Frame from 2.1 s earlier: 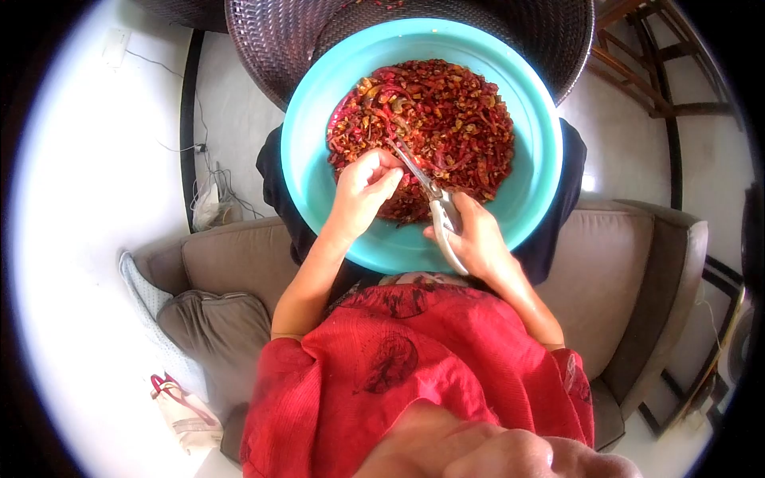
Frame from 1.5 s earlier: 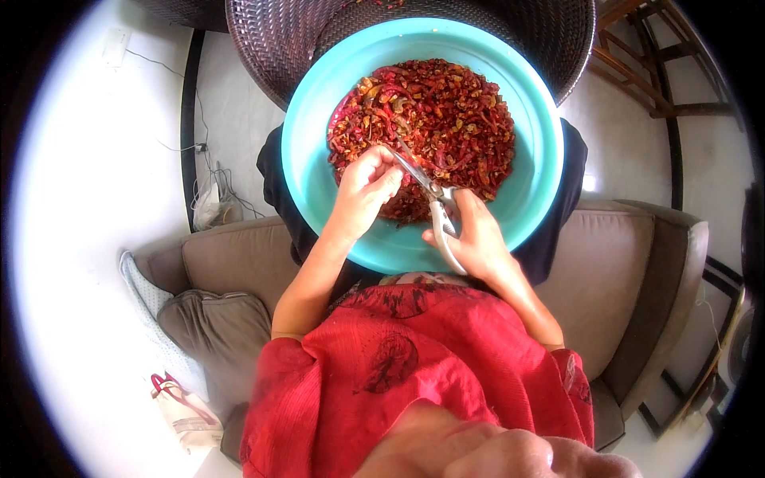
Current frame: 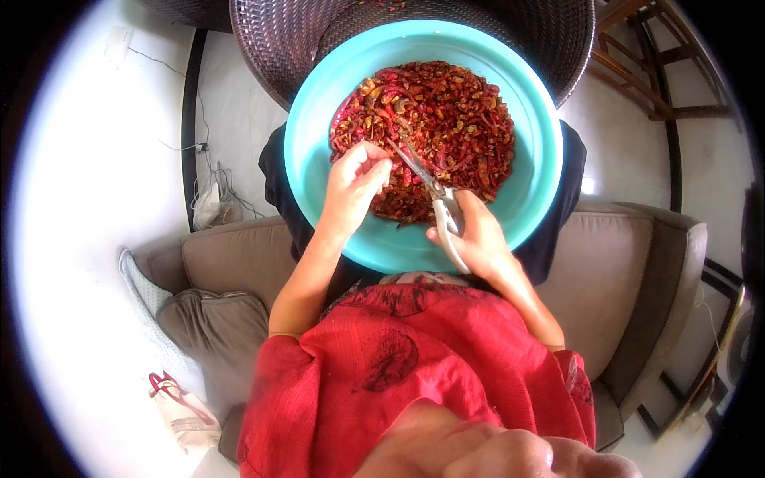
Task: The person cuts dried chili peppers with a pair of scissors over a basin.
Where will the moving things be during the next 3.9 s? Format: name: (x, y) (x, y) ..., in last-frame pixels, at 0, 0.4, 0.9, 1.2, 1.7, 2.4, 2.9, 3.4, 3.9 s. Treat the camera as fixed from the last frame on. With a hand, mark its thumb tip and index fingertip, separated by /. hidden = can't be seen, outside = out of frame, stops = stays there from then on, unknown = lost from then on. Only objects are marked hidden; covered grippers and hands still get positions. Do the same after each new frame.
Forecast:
metal scissors with pale grey handles: (440, 194) (436, 194) (435, 193) (434, 198) (436, 196) (436, 196) (436, 197) (435, 196) (467, 183)
left hand: (388, 161)/(387, 164) (394, 164)/(393, 168) (396, 166)/(397, 166) (394, 163)/(395, 165) (394, 163)/(403, 161) (399, 165)/(401, 168) (392, 166)/(394, 170) (401, 174)/(407, 171) (402, 177)/(412, 161)
right hand: (429, 230)/(453, 203) (429, 227)/(452, 214) (427, 232)/(452, 208) (432, 225)/(451, 216) (425, 233)/(450, 209) (425, 233)/(450, 212) (425, 236)/(450, 214) (426, 237)/(447, 210) (456, 211)/(457, 206)

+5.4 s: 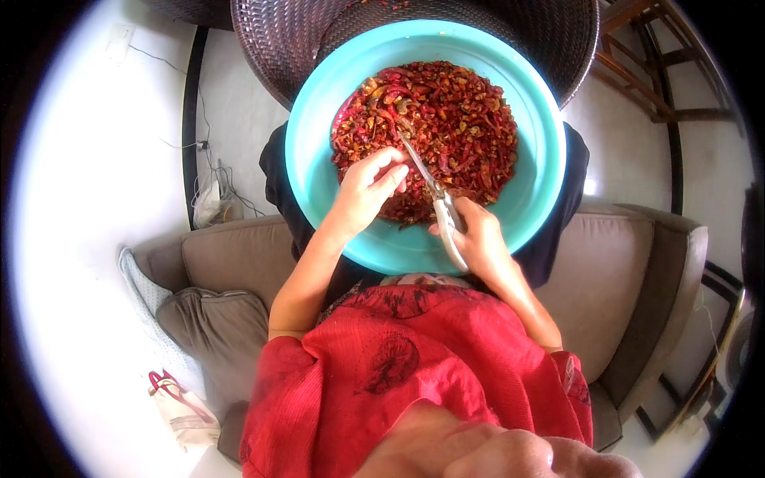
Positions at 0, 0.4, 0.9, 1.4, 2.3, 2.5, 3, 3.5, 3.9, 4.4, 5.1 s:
left hand: (404, 170)/(411, 167) (404, 169)/(410, 166) (393, 164)/(397, 160) (401, 167)/(407, 161) (400, 168)/(403, 164) (397, 166)/(400, 162) (402, 170)/(404, 165) (397, 170)/(402, 169) (399, 167)/(405, 161) (398, 166)/(400, 166) (402, 167)/(404, 168)

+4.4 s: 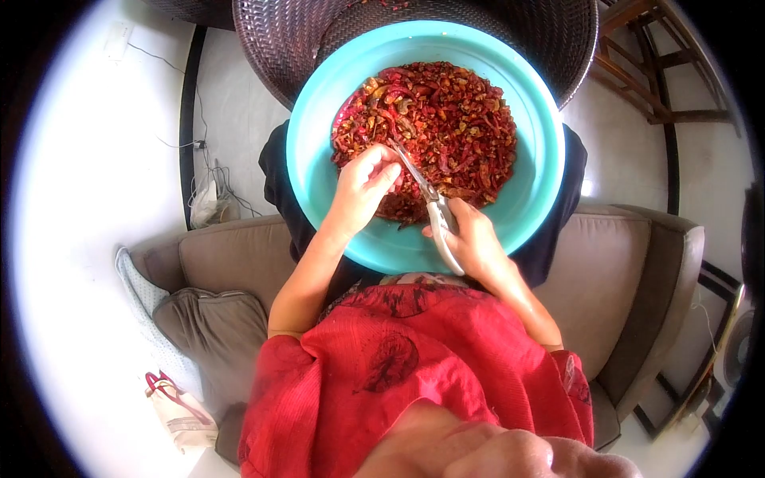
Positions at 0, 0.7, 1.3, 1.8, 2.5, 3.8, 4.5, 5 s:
metal scissors with pale grey handles: (432, 197) (433, 194) (433, 195) (433, 194) (432, 196) (484, 180) (493, 189) (447, 192)
small bunch of dried red chilies: hidden hidden hidden hidden hidden hidden (421, 131) (402, 153)
left hand: (399, 165)/(401, 166) (403, 167)/(405, 167) (400, 166)/(403, 166) (398, 165)/(401, 164) (398, 162)/(399, 168) (409, 154)/(416, 144) (419, 136)/(424, 134) (411, 162)/(415, 165)
right hand: (426, 228)/(447, 218) (423, 233)/(445, 203) (425, 230)/(449, 216) (424, 235)/(447, 208) (423, 234)/(446, 209) (472, 220)/(471, 197) (478, 225)/(488, 202) (441, 230)/(464, 209)

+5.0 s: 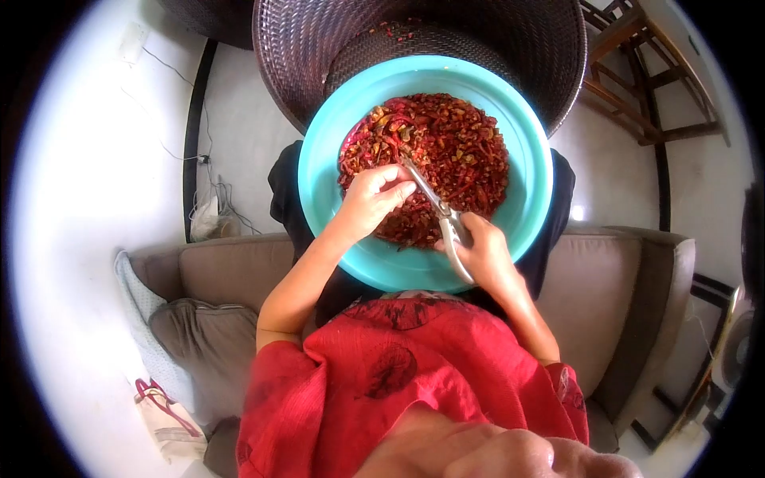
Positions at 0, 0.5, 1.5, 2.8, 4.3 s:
left hand: (413, 184)/(417, 187) (407, 183)/(414, 183) (397, 177)/(401, 171) (402, 178)/(403, 181) (400, 185)/(397, 184)

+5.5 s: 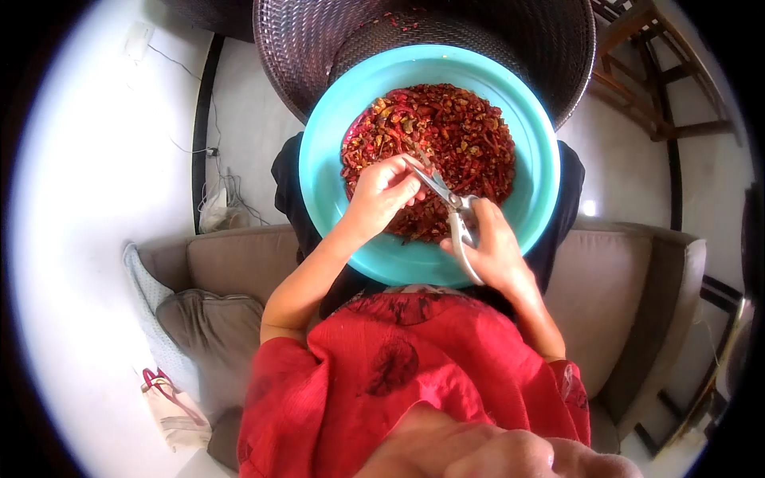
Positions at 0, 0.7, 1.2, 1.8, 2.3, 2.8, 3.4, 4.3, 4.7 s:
left hand: (418, 177)/(426, 171) (405, 175)/(413, 172) (402, 171)/(407, 168) (408, 178)/(416, 172) (401, 171)/(407, 164) (403, 172)/(408, 168) stops

